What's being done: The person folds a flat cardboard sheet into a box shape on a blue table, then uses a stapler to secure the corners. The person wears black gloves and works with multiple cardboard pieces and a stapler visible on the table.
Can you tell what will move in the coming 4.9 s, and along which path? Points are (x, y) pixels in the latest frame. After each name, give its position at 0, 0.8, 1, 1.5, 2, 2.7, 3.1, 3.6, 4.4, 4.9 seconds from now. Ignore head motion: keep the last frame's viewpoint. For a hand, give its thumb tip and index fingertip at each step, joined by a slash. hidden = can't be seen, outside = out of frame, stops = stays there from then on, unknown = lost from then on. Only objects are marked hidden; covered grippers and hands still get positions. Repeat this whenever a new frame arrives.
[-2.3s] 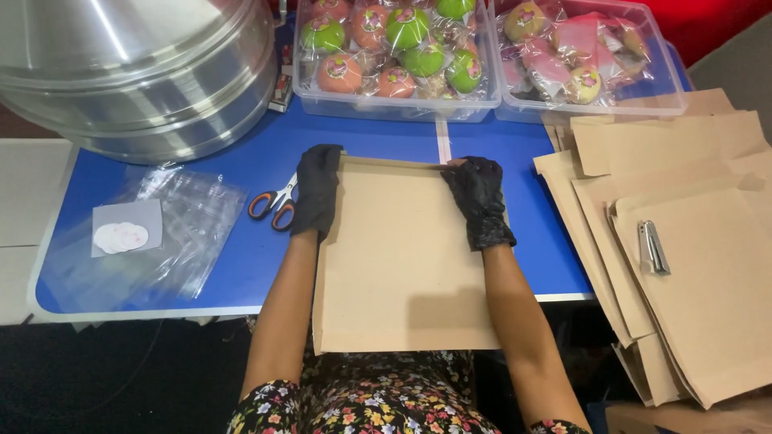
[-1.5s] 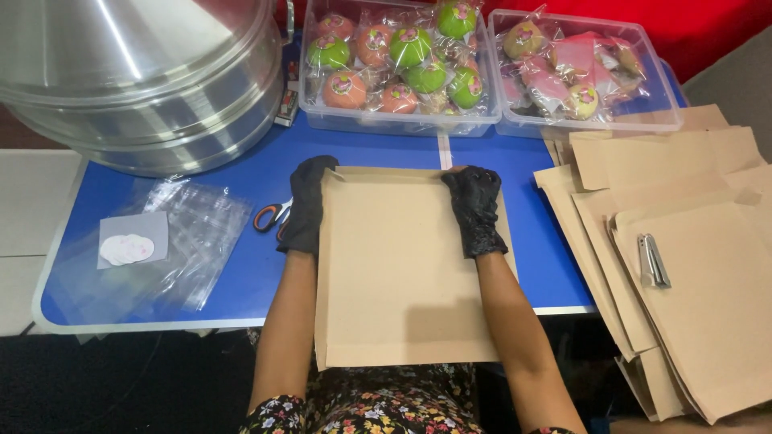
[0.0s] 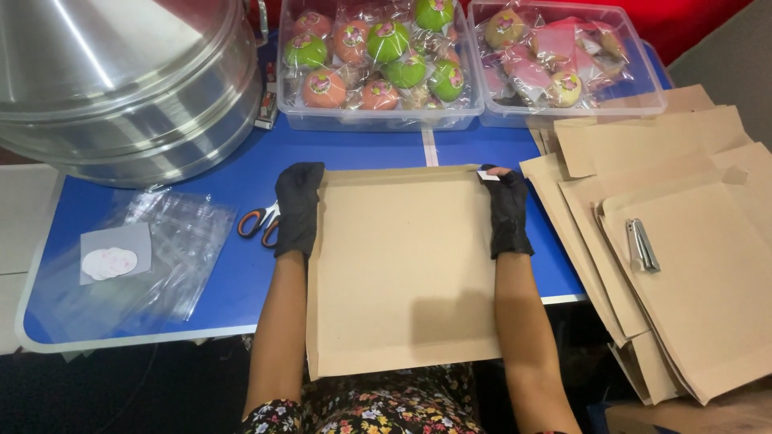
left hand: (321, 166)/(317, 169) (316, 193)/(318, 165) (319, 177)/(324, 171) (328, 176)/(319, 143) (319, 175)/(306, 156) (317, 175)/(309, 163) (319, 175)/(311, 163) (325, 178)/(318, 167) (347, 198)/(349, 176) (355, 199)/(355, 169)
right hand: (484, 176)/(486, 169) (468, 185)/(473, 171) (473, 179)/(464, 171) (476, 173)/(471, 170) (472, 166)/(457, 170) (379, 207)/(363, 180) (354, 200)/(341, 179) (333, 214)/(319, 190) (365, 214)/(356, 185) (383, 216)/(385, 178)

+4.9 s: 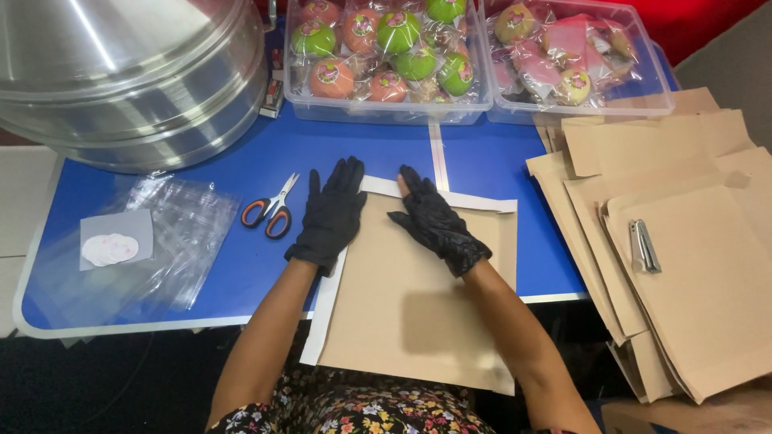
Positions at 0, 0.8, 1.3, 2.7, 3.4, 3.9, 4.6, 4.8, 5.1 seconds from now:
brown cardboard box sheet with white backing: (419, 282) (405, 260) (404, 264) (413, 258) (406, 271) (403, 271) (403, 260) stops
left hand: (363, 195)/(364, 164) (375, 190)/(373, 158) (376, 195)/(384, 168) (394, 202)/(398, 168) (402, 211)/(407, 184) (404, 211)/(409, 183) (406, 200)/(407, 169) (398, 192)/(401, 157) (341, 175)/(340, 155)
right hand: (390, 213)/(394, 174) (396, 187)/(406, 150) (459, 176)/(482, 174) (466, 174)/(474, 164) (456, 183)/(458, 165) (427, 203)/(447, 164) (400, 216)/(414, 167) (403, 210)/(406, 168) (409, 185)/(424, 158)

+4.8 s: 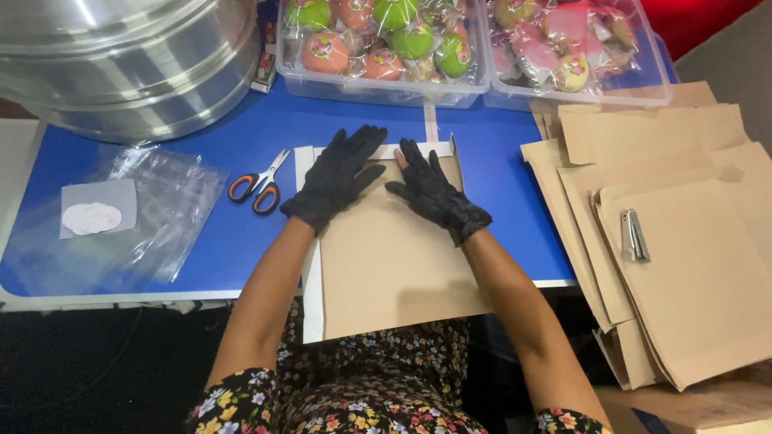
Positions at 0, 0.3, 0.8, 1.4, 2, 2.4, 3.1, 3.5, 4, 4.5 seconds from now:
brown cardboard box sheet with white backing: (387, 236) (389, 241) (399, 249) (396, 240) (417, 268) (404, 266) (393, 245) (391, 255) (391, 254) (399, 252)
left hand: (382, 171)/(386, 135) (325, 151)/(325, 130) (326, 162)/(325, 136) (339, 164)/(344, 148) (349, 185)/(334, 196) (359, 179)/(365, 155) (357, 143)/(352, 106) (349, 142)/(345, 135) (343, 143)/(339, 135) (328, 161)/(326, 143)
right hand: (388, 189)/(392, 148) (395, 165)/(412, 140) (323, 199)/(329, 156) (381, 168)/(403, 134) (383, 181)/(380, 151) (358, 181)/(364, 156) (374, 194)/(364, 167) (382, 205)/(367, 182) (459, 214)/(460, 174) (447, 171)/(454, 166)

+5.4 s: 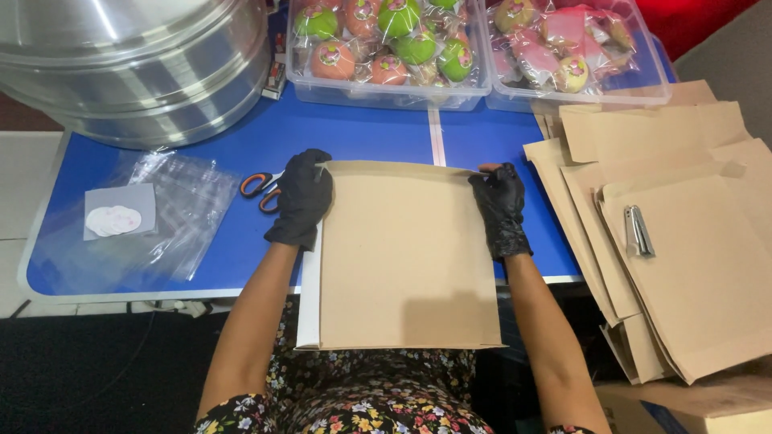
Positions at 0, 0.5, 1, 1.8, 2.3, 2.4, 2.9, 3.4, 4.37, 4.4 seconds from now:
brown cardboard box sheet with white backing: (402, 256) (397, 256) (396, 259) (403, 252) (406, 251) (405, 249) (402, 251) (431, 269) (415, 270) (415, 269)
left hand: (322, 171)/(326, 157) (324, 171)/(326, 155) (325, 174)/(329, 158) (320, 172)/(325, 161) (322, 170)/(329, 160) (320, 172)/(329, 160) (332, 175)/(328, 163) (381, 186)/(383, 179) (379, 151)/(374, 144) (380, 153)/(376, 143)
right hand: (471, 177)/(479, 169) (469, 170)/(478, 156) (472, 170)/(475, 167) (457, 185)/(468, 166) (463, 154)/(470, 156) (456, 157)/(464, 158) (453, 176)/(472, 155) (419, 171)/(431, 138) (387, 166)/(390, 140) (384, 165)/(387, 138)

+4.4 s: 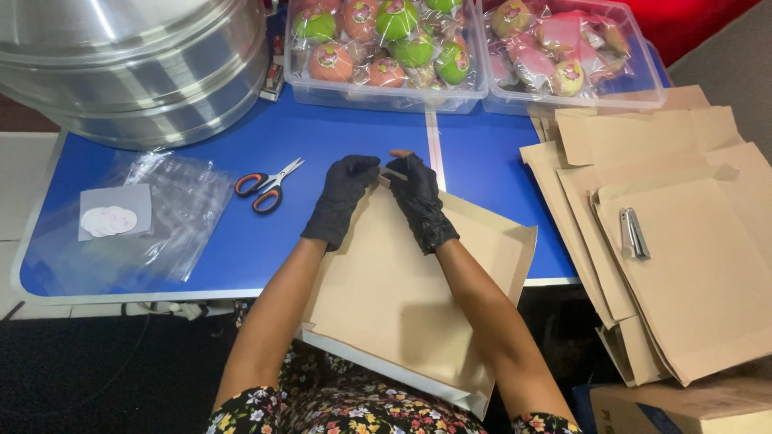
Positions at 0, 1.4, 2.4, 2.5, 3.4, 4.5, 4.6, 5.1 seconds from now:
brown cardboard box sheet with white backing: (414, 285) (421, 242) (420, 248) (417, 250) (419, 215) (448, 186) stops
left hand: (379, 166)/(375, 156) (349, 154)/(347, 159) (345, 154)/(344, 157) (349, 153)/(346, 154) (348, 139)/(345, 126) (365, 245)/(365, 236) (365, 248)/(361, 245) (398, 251)/(386, 252)
right hand: (383, 179)/(386, 153) (409, 165)/(418, 161) (477, 161)/(477, 159) (470, 164)/(472, 160) (471, 150)/(480, 145) (364, 254)/(369, 244) (370, 255)/(373, 241) (401, 260)/(399, 250)

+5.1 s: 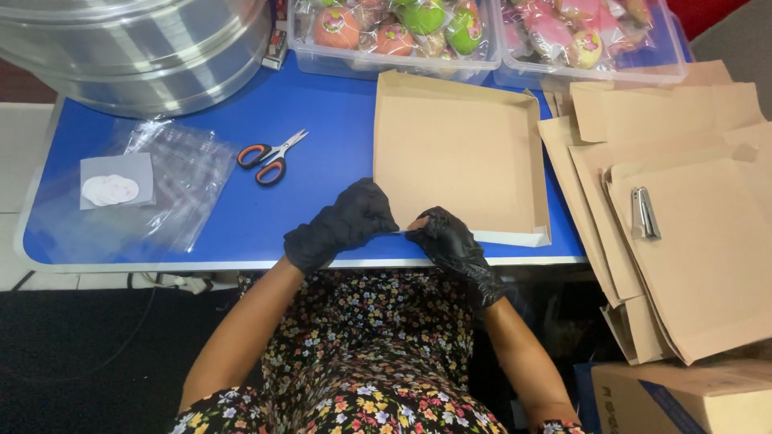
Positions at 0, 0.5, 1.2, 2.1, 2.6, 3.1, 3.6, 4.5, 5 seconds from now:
brown cardboard box sheet with white backing: (460, 159) (454, 162) (437, 174) (424, 200) (432, 211) (436, 213) (431, 213) (415, 199) (414, 230)
left hand: (402, 227)/(390, 228) (385, 254)/(384, 194) (352, 262)/(362, 246) (312, 178)/(303, 152) (335, 134)/(334, 128) (349, 132)/(346, 130) (324, 226)/(328, 225) (352, 130)/(332, 93) (346, 152)/(338, 113)
right hand: (405, 236)/(403, 225) (377, 236)/(377, 225) (370, 221)/(372, 228) (357, 123)/(357, 114) (361, 139)/(361, 129) (349, 324)/(356, 287) (480, 340)/(484, 317) (457, 123)/(486, 132) (438, 144)/(440, 114)

